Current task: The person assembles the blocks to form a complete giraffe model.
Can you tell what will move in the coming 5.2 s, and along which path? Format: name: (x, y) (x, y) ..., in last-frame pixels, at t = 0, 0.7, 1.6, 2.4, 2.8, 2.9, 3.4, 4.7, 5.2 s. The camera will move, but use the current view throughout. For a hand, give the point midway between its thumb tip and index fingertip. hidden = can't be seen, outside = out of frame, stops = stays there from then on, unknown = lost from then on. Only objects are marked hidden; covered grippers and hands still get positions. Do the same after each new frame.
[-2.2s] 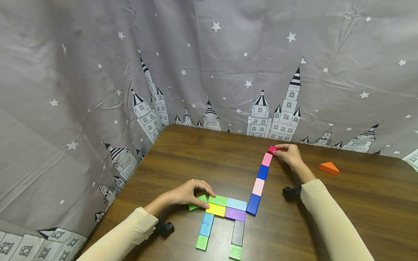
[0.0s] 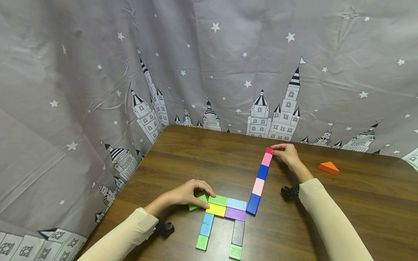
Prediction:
orange triangular block: (329, 167) (329, 167) (329, 168) (328, 166) (324, 163) (321, 162) (310, 157) (285, 154) hidden
right hand: (264, 150) (284, 142) (318, 160) (318, 165) (313, 162) (311, 161) (300, 156) (275, 154) unknown

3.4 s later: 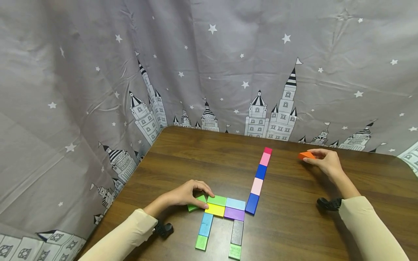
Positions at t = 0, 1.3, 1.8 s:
orange triangular block: (308, 156) (282, 154) hidden
right hand: (297, 155) (273, 153) unknown

